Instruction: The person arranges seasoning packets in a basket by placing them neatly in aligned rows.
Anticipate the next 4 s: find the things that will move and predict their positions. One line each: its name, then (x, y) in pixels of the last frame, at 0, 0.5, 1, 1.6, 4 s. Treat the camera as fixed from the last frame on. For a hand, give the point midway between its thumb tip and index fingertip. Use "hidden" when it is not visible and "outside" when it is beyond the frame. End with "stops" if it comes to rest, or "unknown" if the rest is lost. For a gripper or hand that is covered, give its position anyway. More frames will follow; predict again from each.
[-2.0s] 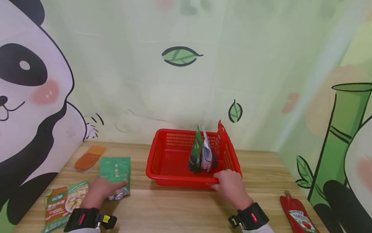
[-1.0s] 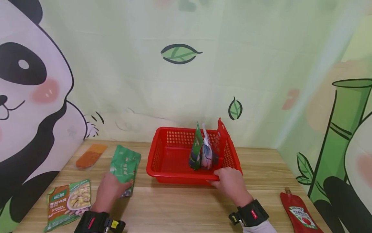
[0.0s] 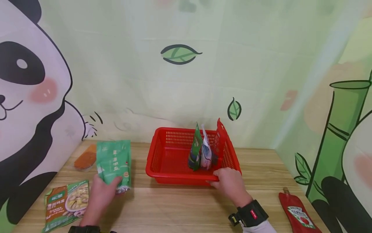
teal green salt pouch: (114, 165) (131, 156) (158, 162) (182, 171) (177, 163)
left hand: (119, 170) (136, 164) (160, 171) (179, 176) (190, 169)
right hand: (207, 177) (206, 176) (192, 173) (180, 169) (173, 173)

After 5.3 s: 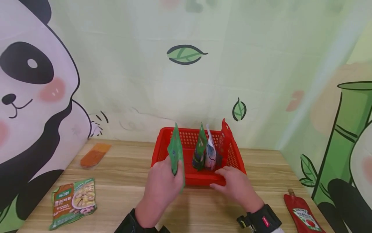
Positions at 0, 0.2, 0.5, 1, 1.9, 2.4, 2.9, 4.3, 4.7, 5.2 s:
teal green salt pouch: (176, 154) (178, 150) (181, 143) (186, 136) (186, 140) (187, 141) (187, 143) (190, 141) (191, 142) (189, 147)
left hand: (178, 164) (180, 162) (181, 154) (185, 143) (185, 141) (186, 142) (187, 143) (192, 153) (191, 153) (189, 156)

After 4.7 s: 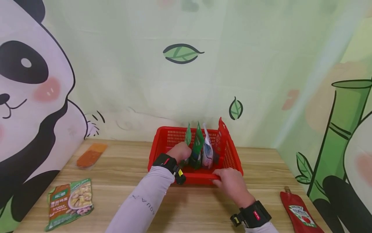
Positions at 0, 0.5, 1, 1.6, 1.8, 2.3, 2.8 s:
teal green salt pouch: (188, 141) (186, 146) (185, 149) stops
left hand: (188, 152) (186, 155) (182, 156) (179, 174) (178, 175) (176, 172) (175, 173)

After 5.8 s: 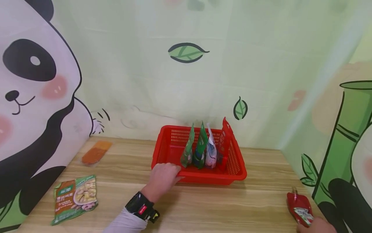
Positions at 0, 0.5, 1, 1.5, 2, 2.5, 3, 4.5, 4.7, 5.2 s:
red Heinz ketchup pouch: hidden (291, 201) (259, 188) (231, 178) (216, 174) (206, 175) (202, 177) (204, 194) (202, 191) (198, 185)
left hand: (178, 172) (178, 172) (178, 172) (187, 170) (204, 171) (211, 170) (206, 169) (208, 185) (206, 183) (199, 181)

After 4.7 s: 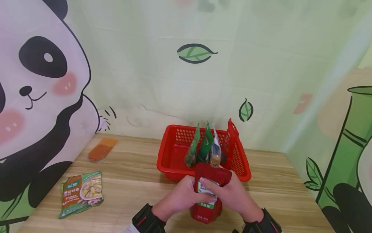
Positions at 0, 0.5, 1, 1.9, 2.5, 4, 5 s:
red Heinz ketchup pouch: (209, 190) (205, 184) (206, 166) (203, 161) (201, 166) (208, 161) (186, 170)
left hand: (211, 183) (204, 181) (189, 174) (194, 168) (201, 172) (201, 163) (192, 156)
right hand: (199, 171) (196, 165) (199, 149) (196, 145) (193, 149) (201, 145) (197, 156)

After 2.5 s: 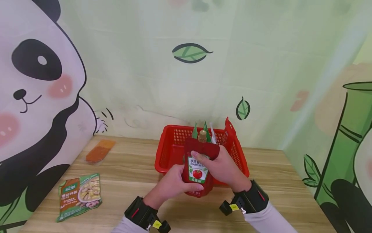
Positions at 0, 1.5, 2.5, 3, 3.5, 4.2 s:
red Heinz ketchup pouch: (199, 166) (205, 160) (183, 170) (185, 168) (178, 149) (179, 134)
left hand: (199, 171) (199, 162) (189, 156) (186, 155) (180, 138) (181, 125)
right hand: (190, 149) (198, 145) (194, 156) (201, 163) (210, 171) (210, 175)

